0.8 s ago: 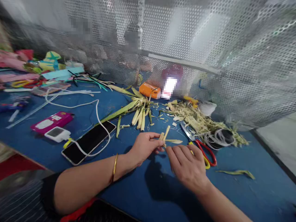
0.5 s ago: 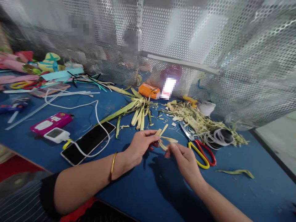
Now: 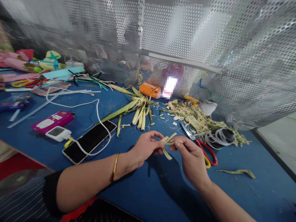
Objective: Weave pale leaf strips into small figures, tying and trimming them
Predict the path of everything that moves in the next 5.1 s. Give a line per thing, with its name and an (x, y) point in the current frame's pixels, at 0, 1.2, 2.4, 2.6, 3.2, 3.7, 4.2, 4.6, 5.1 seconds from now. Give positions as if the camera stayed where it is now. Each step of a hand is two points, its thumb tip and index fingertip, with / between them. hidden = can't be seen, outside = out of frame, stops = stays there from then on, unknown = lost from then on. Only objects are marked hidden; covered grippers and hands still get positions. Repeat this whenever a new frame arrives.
pale woven leaf-strip figure: (165, 144) (167, 147) (167, 146) (167, 148) (167, 155) (169, 157) (169, 163) (170, 163) (166, 144)
left hand: (166, 144)/(164, 140) (167, 147)/(164, 145) (167, 148)/(165, 143) (168, 150)/(166, 146) (165, 156)/(167, 147) (169, 161)/(167, 162) (168, 169)/(164, 171) (170, 172)/(166, 172) (172, 151)/(167, 151)
right hand: (175, 141)/(173, 146) (168, 144)/(170, 148) (169, 143)/(174, 144) (169, 144)/(173, 144) (169, 150)/(171, 155) (169, 149)/(171, 153) (168, 145)/(170, 151) (170, 143)/(172, 149) (177, 135)/(174, 140)

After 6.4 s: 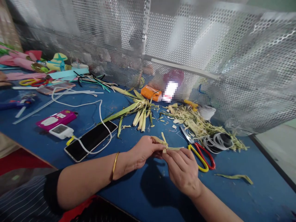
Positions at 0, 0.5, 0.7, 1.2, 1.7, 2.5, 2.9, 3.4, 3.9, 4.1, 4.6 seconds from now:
pale woven leaf-strip figure: (165, 146) (164, 144) (163, 145) (163, 142) (164, 143) (169, 153) (168, 152) (171, 160) (169, 160) (169, 160) (168, 144)
left hand: (170, 149)/(167, 148) (171, 145)/(165, 144) (169, 147)/(165, 143) (167, 138)/(164, 141) (167, 145)/(165, 145) (175, 153)/(170, 158) (172, 148)/(169, 155) (178, 160)/(170, 165) (172, 161)/(168, 170) (173, 162)/(168, 170) (170, 148)/(173, 149)
right hand: (169, 159)/(160, 156) (165, 162)/(157, 163) (162, 168)/(154, 167) (170, 146)/(169, 146) (172, 145)/(174, 155) (173, 143)/(174, 149) (174, 141)/(175, 149) (169, 147)/(170, 152) (170, 145)/(174, 153) (171, 144)/(174, 151) (165, 161)/(156, 154)

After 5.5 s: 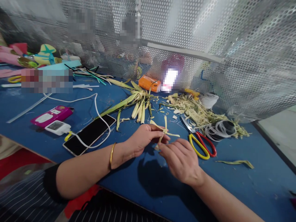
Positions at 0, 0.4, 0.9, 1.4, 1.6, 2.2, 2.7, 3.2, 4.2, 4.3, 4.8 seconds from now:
left hand: (167, 135)/(168, 134) (163, 127)/(164, 130) (165, 132)/(166, 134) (165, 127)/(164, 134) (168, 132)/(165, 135) (166, 132)/(163, 133) (166, 131)/(165, 136) (163, 133)/(165, 133) (165, 134)/(164, 134) (165, 133)/(164, 135) (167, 126)/(168, 134)
right hand: (163, 152)/(159, 145) (168, 138)/(168, 133) (170, 140)/(169, 146) (173, 138)/(174, 148) (172, 138)/(173, 148) (170, 140)/(170, 149) (165, 139)/(162, 141) (168, 138)/(168, 144) (173, 135)/(172, 139) (175, 134)/(174, 138) (175, 131)/(173, 132)

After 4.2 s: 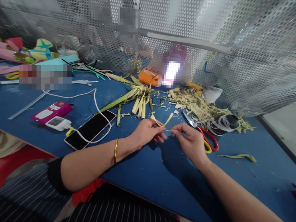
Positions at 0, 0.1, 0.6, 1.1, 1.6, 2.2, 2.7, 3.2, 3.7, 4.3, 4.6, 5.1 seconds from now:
pale woven leaf-strip figure: (164, 128) (164, 128) (165, 127) (167, 131) (168, 130) (167, 134) (169, 148) (168, 132) (168, 132) (169, 133) stops
left hand: (165, 128)/(165, 129) (166, 128)/(165, 130) (168, 121)/(168, 129) (169, 126)/(170, 133) (165, 126)/(166, 130) (171, 136)/(170, 141) (173, 150)/(169, 156) (171, 132)/(172, 136) (172, 130)/(172, 131) (173, 137)/(174, 134) (171, 134)/(173, 133) (170, 134)/(174, 133)
right hand: (174, 130)/(173, 134) (176, 129)/(175, 133) (176, 126)/(174, 127) (171, 128)/(171, 131) (172, 127)/(172, 131) (170, 130)/(169, 135) (170, 132)/(169, 134) (172, 137)/(170, 138) (171, 136)/(169, 136) (166, 143)/(162, 140) (172, 135)/(171, 139) (170, 131)/(172, 136)

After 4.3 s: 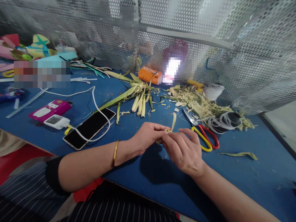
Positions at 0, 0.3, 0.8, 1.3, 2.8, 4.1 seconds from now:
pale woven leaf-strip figure: (169, 131) (169, 131) (171, 130) (171, 128) (166, 123) (170, 131)
left hand: (173, 135)/(173, 132) (171, 132)/(173, 131) (170, 132)/(174, 131) (173, 135)/(173, 127) (167, 124)/(167, 119) (170, 132)/(171, 128)
right hand: (165, 141)/(161, 138) (171, 133)/(171, 137) (170, 129)/(172, 134) (172, 129)/(173, 135) (171, 129)/(174, 121) (170, 128)/(173, 138)

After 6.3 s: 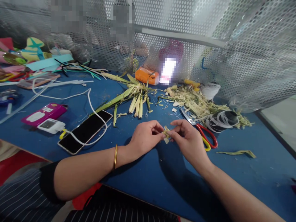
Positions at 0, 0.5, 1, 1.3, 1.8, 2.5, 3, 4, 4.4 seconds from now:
pale woven leaf-strip figure: (166, 134) (169, 141) (174, 146) (177, 145) (167, 119) (167, 122) (168, 120) (166, 124) (166, 121)
left hand: (167, 135)/(164, 134) (169, 144)/(169, 146) (178, 152)/(173, 154) (184, 154)/(180, 156) (173, 121)/(172, 120) (173, 125)/(170, 124) (172, 123)/(173, 122) (171, 125)/(169, 120) (169, 121)/(170, 118)
right hand: (168, 131)/(169, 127) (168, 131)/(168, 135) (170, 125)/(173, 131) (173, 124)/(175, 131) (163, 130)/(162, 131) (165, 130)/(165, 132) (169, 131)/(172, 138) (163, 139)/(168, 151) (174, 124)/(171, 132)

